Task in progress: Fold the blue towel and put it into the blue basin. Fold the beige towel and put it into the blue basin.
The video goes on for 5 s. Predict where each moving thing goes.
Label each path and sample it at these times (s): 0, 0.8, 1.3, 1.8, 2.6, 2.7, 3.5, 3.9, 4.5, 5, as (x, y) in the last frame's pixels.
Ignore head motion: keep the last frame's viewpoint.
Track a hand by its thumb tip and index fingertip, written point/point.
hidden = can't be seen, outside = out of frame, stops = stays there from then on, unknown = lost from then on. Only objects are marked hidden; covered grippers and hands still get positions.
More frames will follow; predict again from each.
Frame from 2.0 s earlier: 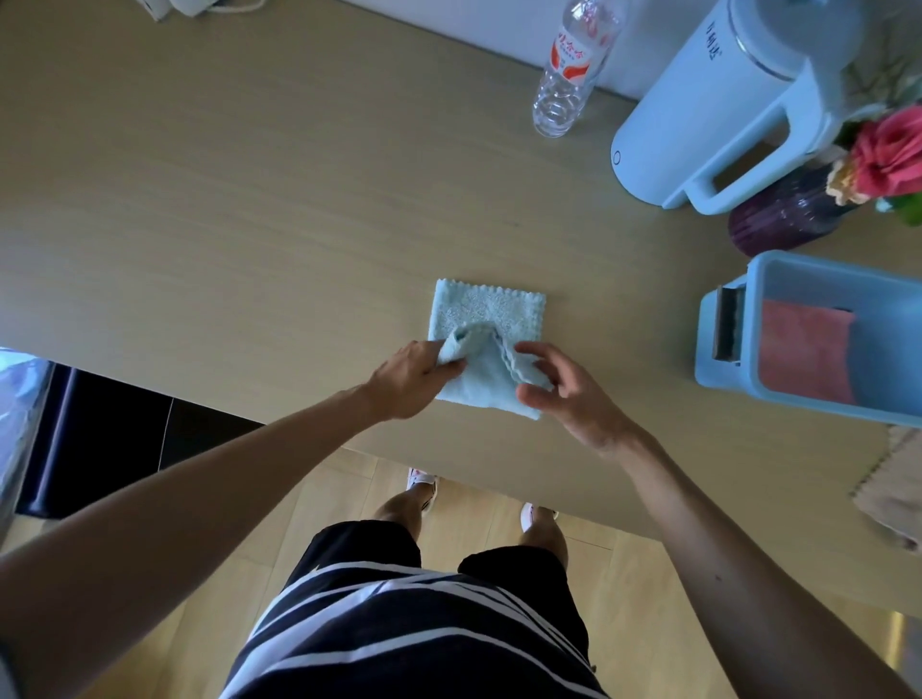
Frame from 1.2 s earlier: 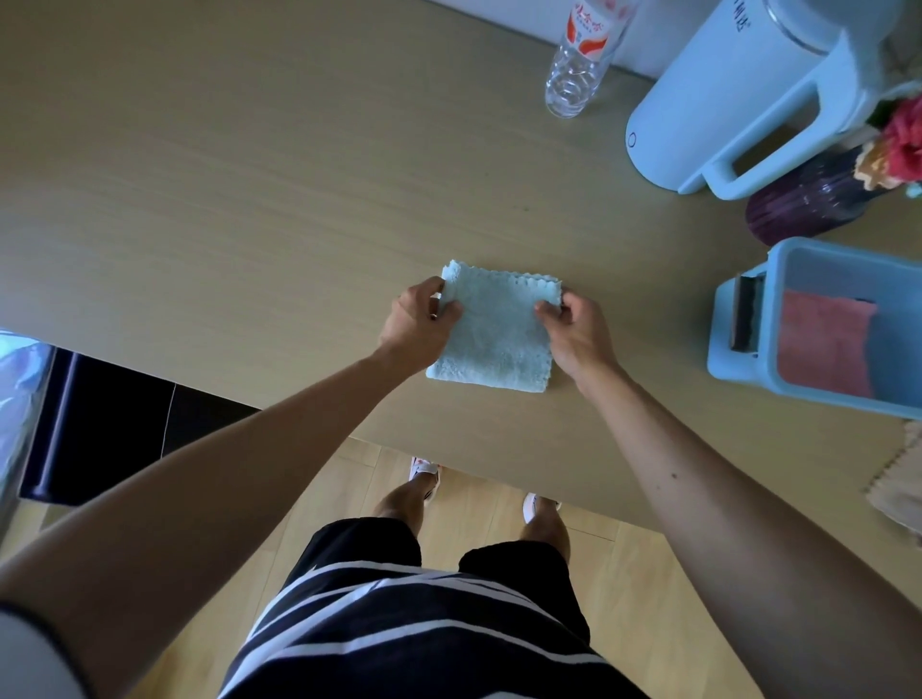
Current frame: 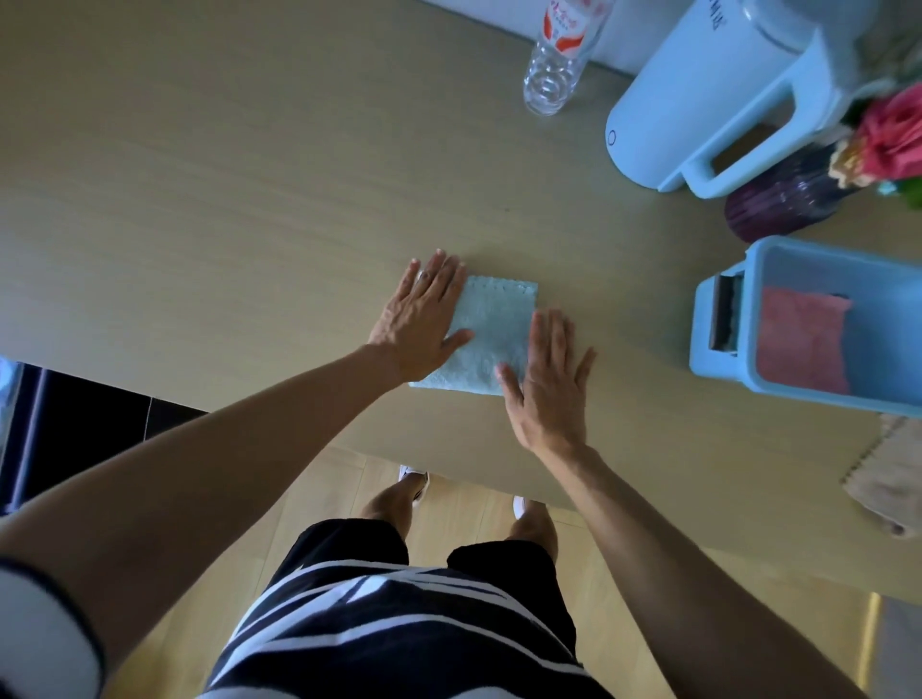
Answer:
light blue towel: (483, 334) (609, 304) outside (847, 329) (817, 335) (805, 335) stops
beige towel: (892, 476) (892, 476) (892, 476) (892, 476) (892, 476) (892, 476) (859, 427) (836, 422) (901, 409) (789, 248)
left hand: (472, 330)/(455, 267) (610, 301)/(606, 250) (910, 293)/outside (815, 355)/(817, 304) (792, 371)/(793, 311) (786, 370)/(789, 306) outside outside outside outside
right hand: (502, 361)/(544, 315) (644, 312)/(694, 283) outside (899, 352)/(874, 316) (856, 343)/(838, 312) (839, 342)/(822, 311) (918, 465)/outside (897, 480)/(895, 476) outside unknown

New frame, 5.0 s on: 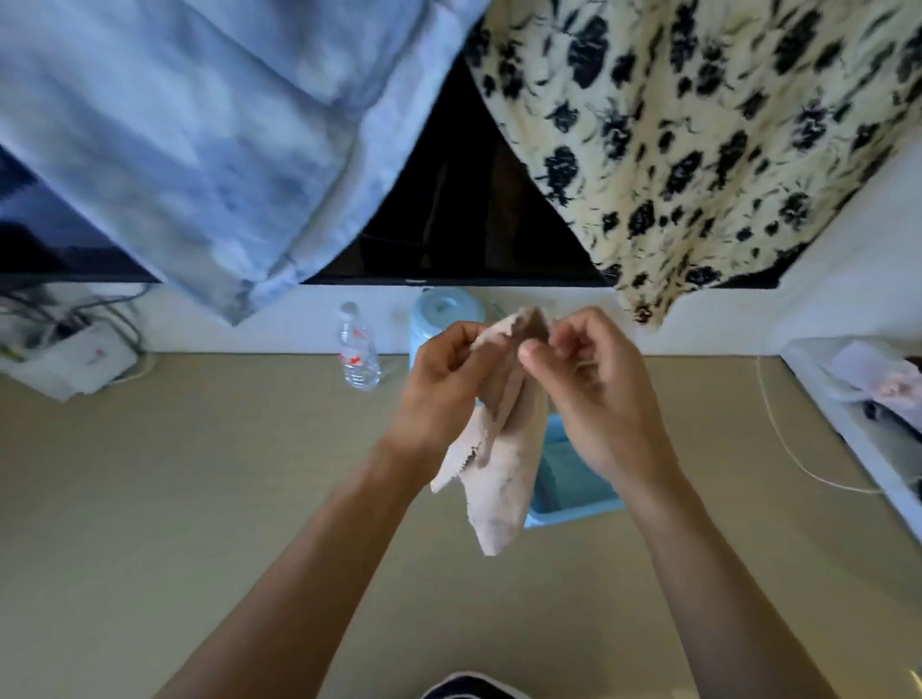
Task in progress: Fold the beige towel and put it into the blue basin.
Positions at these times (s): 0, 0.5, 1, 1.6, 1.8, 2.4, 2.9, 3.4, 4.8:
beige towel: (501, 429) (358, 428) (296, 436) (340, 452) (326, 425) (333, 560) (347, 541) (350, 536) (337, 523)
left hand: (497, 341)/(501, 359) (292, 339)/(315, 360) (181, 370)/(125, 414) (215, 403)/(211, 408) (189, 398)/(190, 402) (235, 614)/(245, 612) (262, 514)/(251, 531) (272, 502)/(260, 516) (328, 552)/(339, 511)
right hand: (526, 342)/(555, 351) (392, 431)/(399, 368) (393, 397)/(415, 420) (431, 393)/(425, 393) (421, 386)/(413, 378) (408, 618)/(402, 616) (431, 515)/(430, 511) (429, 489)/(429, 487) (392, 582)/(387, 531)

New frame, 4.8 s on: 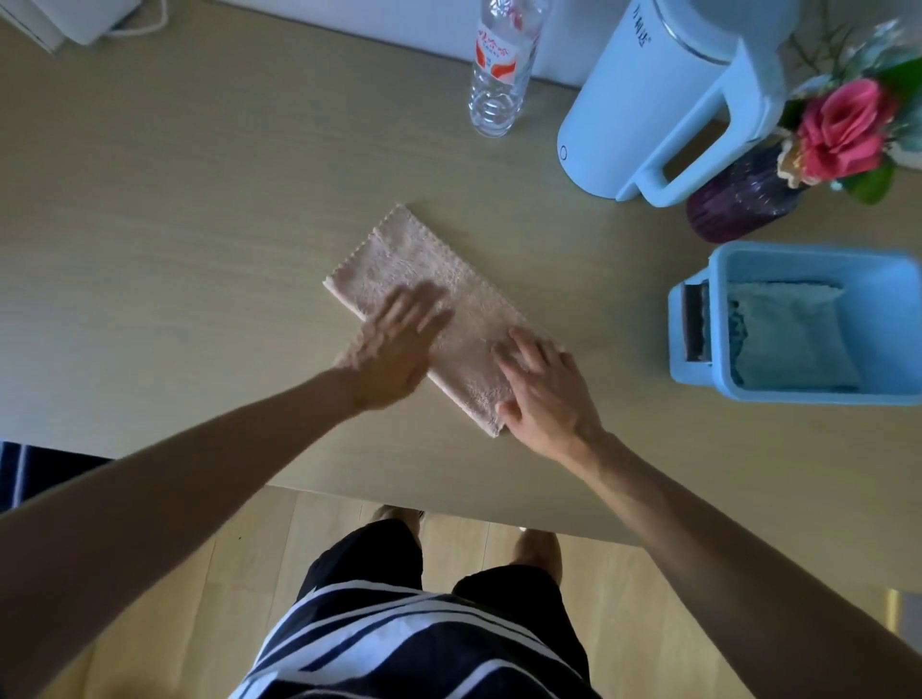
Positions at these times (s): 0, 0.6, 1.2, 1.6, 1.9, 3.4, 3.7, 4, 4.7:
beige towel: (439, 317) (447, 331) (455, 379) (457, 373) (455, 374) (513, 337) (696, 330) outside (827, 327)
left hand: (430, 352)/(447, 306) (424, 463)/(452, 391) (421, 379)/(386, 398) (413, 351)/(406, 335) (413, 357)/(415, 319) (496, 359)/(487, 346) (715, 351)/(688, 285) (891, 344)/(881, 267) (806, 356)/(801, 278)
right hand: (503, 402)/(503, 344) (486, 412)/(490, 412) (480, 394)/(487, 386) (497, 337)/(499, 351) (513, 337)/(532, 312) (543, 388)/(615, 323) (731, 333)/(772, 269) outside (881, 336)/(855, 306)

